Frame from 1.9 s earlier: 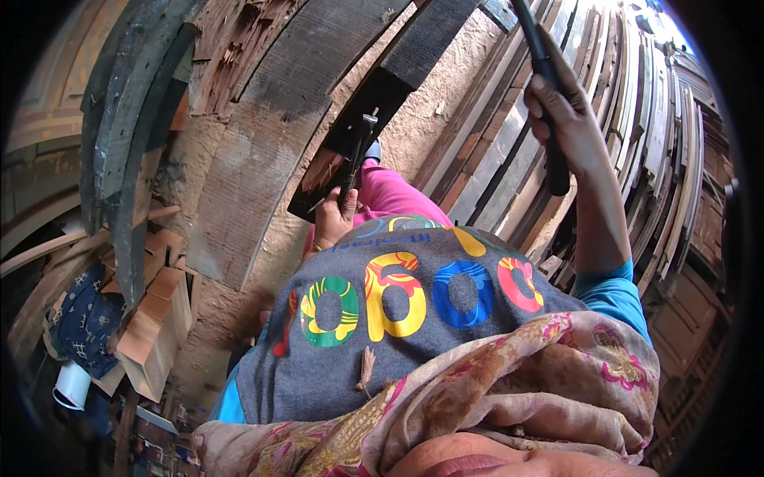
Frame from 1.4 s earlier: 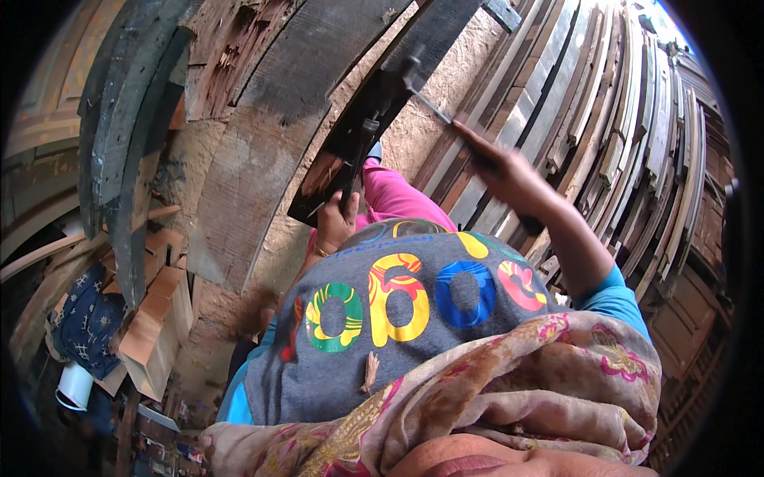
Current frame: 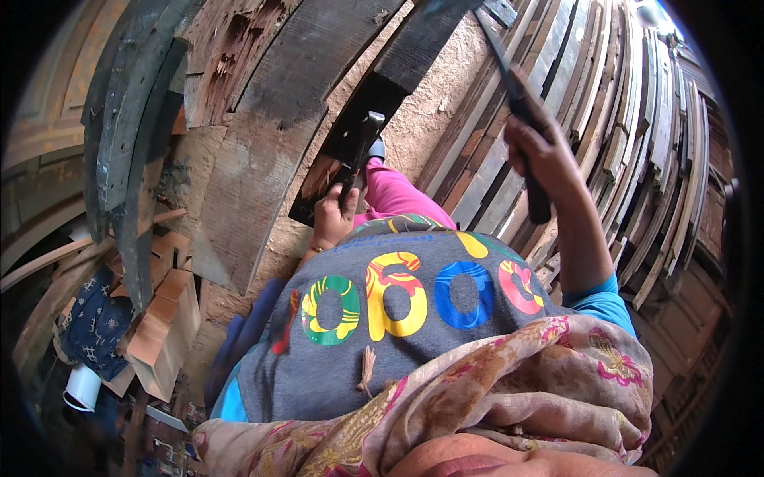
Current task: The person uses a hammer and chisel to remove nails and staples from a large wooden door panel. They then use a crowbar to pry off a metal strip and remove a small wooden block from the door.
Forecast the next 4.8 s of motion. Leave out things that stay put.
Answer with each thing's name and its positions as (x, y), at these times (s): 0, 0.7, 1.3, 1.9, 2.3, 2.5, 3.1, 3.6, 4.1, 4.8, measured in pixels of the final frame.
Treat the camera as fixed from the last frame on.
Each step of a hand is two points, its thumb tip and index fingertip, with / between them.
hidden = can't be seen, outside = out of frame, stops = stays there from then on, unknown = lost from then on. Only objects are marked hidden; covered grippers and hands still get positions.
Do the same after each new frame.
ball-peen hammer with black handle: (509, 81) (470, 96) (468, 138) (459, 146) (497, 128) (413, 148) (427, 87) (399, 15) (420, 8) (483, 107)
metal pincers: (358, 155) (323, 150) (302, 134) (293, 138) (292, 141) (285, 133) (259, 109) (261, 129) (281, 128) (259, 134)
left hand: (355, 194)/(348, 191) (314, 185)/(306, 188) (287, 160)/(279, 160) (276, 166)/(264, 177) (277, 169)/(263, 177) (272, 164)/(261, 164) (249, 144)/(243, 164) (272, 162)/(267, 180) (299, 168)/(263, 162) (283, 171)/(249, 174)
right hand: (508, 124)/(512, 82) (482, 158)/(487, 107) (464, 190)/(476, 148) (457, 196)/(467, 157) (471, 175)/(484, 141) (421, 193)/(428, 153) (452, 139)/(449, 92) (450, 35)/(406, 9) (466, 37)/(425, 11) (512, 106)/(478, 95)

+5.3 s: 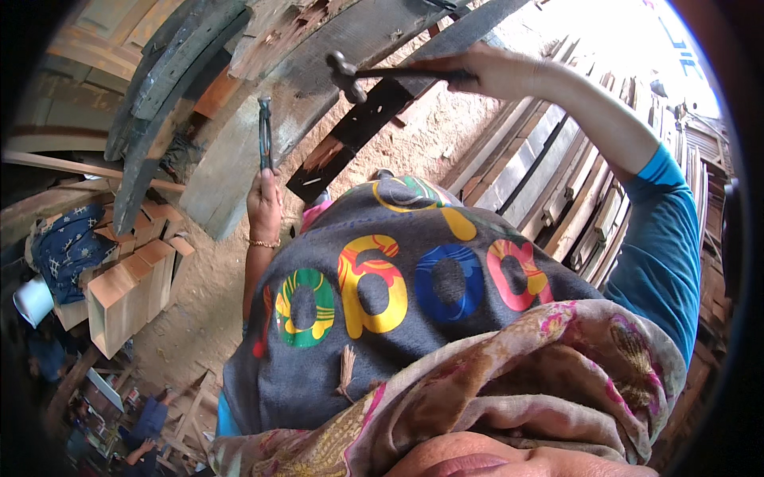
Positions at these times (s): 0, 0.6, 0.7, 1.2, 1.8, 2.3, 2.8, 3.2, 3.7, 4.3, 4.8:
ball-peen hammer with black handle: (418, 74) (390, 29) (408, 34) (450, 119) (434, 73) (434, 59) (394, 83) (380, 120) (377, 140) (377, 120) (444, 34)
metal pincers: (265, 137) (296, 173) (309, 156) (331, 158) (335, 167) (353, 183) (335, 183) (335, 186) (336, 192) (350, 184) (338, 185)
left hand: (263, 170)/(278, 176) (302, 192)/(312, 182) (310, 188)/(320, 184) (323, 184)/(322, 198) (328, 193)/(332, 203) (339, 207)/(346, 215) (325, 208)/(334, 214) (326, 212)/(333, 218) (329, 210)/(335, 217) (340, 204)/(343, 209) (335, 206)/(337, 213)
right hand: (446, 85)/(407, 62) (438, 57)/(410, 26) (445, 73)/(430, 42) (463, 159)/(460, 138) (434, 111)/(427, 70) (439, 93)/(425, 52) (418, 124)/(405, 81) (412, 153)/(394, 114) (418, 162)/(395, 121) (409, 156)/(388, 114) (444, 90)/(434, 34)

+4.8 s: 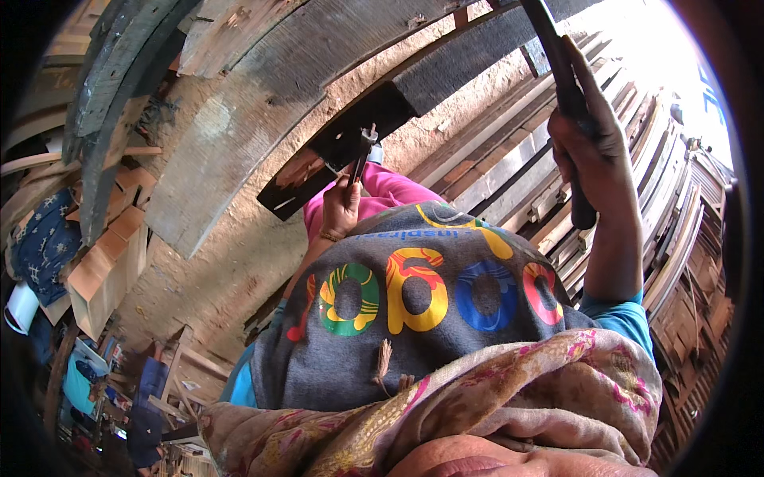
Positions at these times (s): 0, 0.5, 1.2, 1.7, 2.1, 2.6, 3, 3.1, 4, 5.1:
ball-peen hammer with black handle: (561, 67) (551, 68) (548, 71) (521, 76) (546, 81) (536, 89) (514, 90) (523, 94) (514, 161) (422, 114)
metal pincers: (361, 160) (358, 158) (353, 157) (364, 152) (358, 158) (357, 152) (351, 152) (350, 151) hidden outside
left hand: (358, 184)/(358, 189) (356, 180)/(354, 184) (353, 176)/(352, 181) (366, 173)/(361, 177) (357, 179)/(353, 182) (356, 175)/(355, 176) (351, 172)/(353, 182) (350, 171)/(354, 183) outside (293, 156)/(265, 129)
right hand: (544, 126)/(547, 57) (528, 119)/(533, 60) (539, 120)/(548, 49) (522, 137)/(521, 74) (540, 133)/(544, 66) (514, 154)/(512, 83) (490, 161)/(484, 94) (489, 159)/(489, 94) (497, 215)/(518, 173) (454, 166)/(443, 113)

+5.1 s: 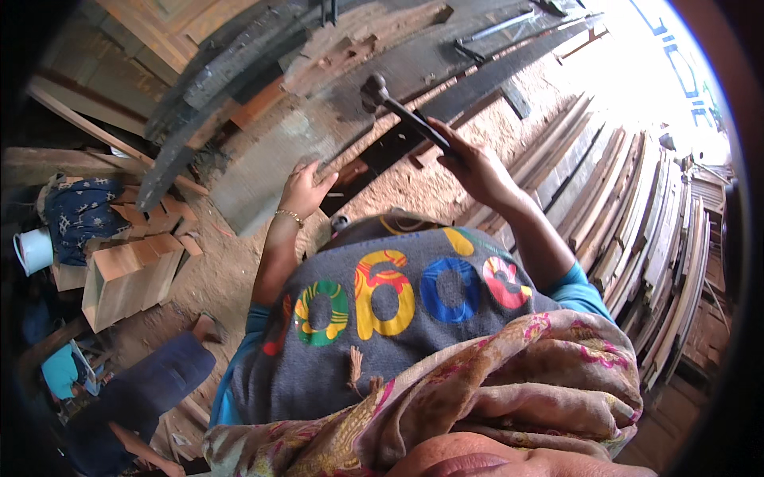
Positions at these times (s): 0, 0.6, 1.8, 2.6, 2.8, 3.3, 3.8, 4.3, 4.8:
ball-peen hammer with black handle: (421, 126) (475, 159) (443, 104) (454, 144) (444, 139) (449, 128) (465, 89) (460, 108) (493, 53)
metal pincers: (328, 11) hidden (282, 196) (393, 174) (390, 170) (390, 172) (398, 180) stops
left hand: (333, 169)/(314, 153) (339, 1)/outside (303, 211)/(295, 203) (396, 197)/(398, 198) (392, 195)/(396, 195) (393, 194)/(392, 198) (401, 201)/(400, 201) (401, 203)/(399, 207) (401, 198)/(397, 201)
right hand: (447, 163)/(435, 125) (490, 187)/(483, 156) (486, 99)/(437, 90) (467, 174)/(460, 142) (463, 166)/(452, 136) (468, 140)/(454, 113) (477, 108)/(464, 82) (473, 129)/(465, 107) (489, 75)/(489, 77)

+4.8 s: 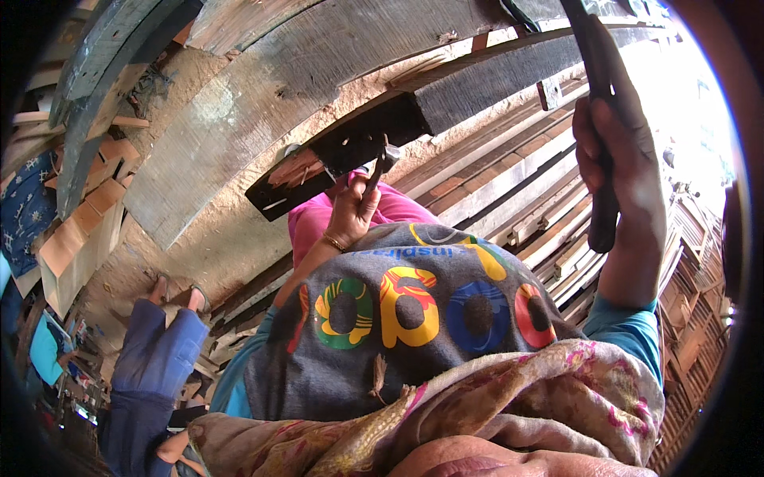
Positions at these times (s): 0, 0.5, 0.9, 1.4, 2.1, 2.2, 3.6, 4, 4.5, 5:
ball-peen hammer with black handle: (597, 78) (618, 64) (564, 76) (532, 72) (481, 124) (517, 67) (495, 184) (446, 190) (457, 238) (425, 209)
metal pincers: (376, 174) (378, 174) (379, 174) (392, 169) (392, 165) (394, 167) (292, 158) (205, 135) (195, 119) (209, 106)
left hand: (378, 191)/(372, 189) (380, 189)/(375, 184) (384, 188)/(379, 179) (398, 181)/(392, 175) (402, 178)/(393, 180) (404, 177)/(394, 179) (288, 131)/(301, 149) (219, 120)/(213, 141) (208, 137)/(182, 117) (221, 128)/(197, 99)
right hand: (576, 109)/(569, 100) (584, 96)/(571, 96) (542, 131)/(528, 95) (536, 126)/(518, 66) (511, 156)/(487, 102) (524, 113)/(507, 47) (486, 231)/(501, 190) (438, 227)/(460, 194) (412, 257)/(456, 246) (400, 233)/(430, 215)

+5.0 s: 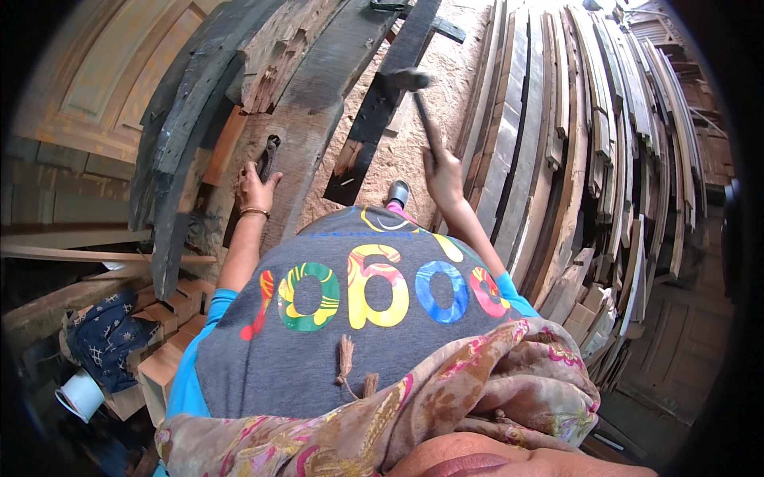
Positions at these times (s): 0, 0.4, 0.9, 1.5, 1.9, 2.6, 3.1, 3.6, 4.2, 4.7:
ball-peen hammer with black handle: (426, 125) (428, 124) (419, 134) (457, 184) (463, 161) (379, 64) (396, 41) (413, 97) (392, 109) (392, 101)
metal pincers: (265, 163) (266, 160) (266, 160) (244, 13) (231, 24) hidden hidden hidden hidden hidden
left hand: (280, 173)/(254, 163) (279, 174)/(254, 163) (278, 174)/(254, 163) (262, 25)/(235, 24) (247, 13)/(220, 17) (380, 194)/(342, 157) (376, 185)/(337, 168) (368, 183)/(333, 173) stops
right hand: (428, 154)/(431, 126) (428, 149)/(430, 122) (424, 157)/(426, 132) (455, 212)/(467, 189) (467, 190)/(471, 160) (397, 68)/(368, 63) (397, 46)/(384, 36) (439, 108)/(414, 93) (425, 129)/(401, 108) (429, 121)/(405, 97)

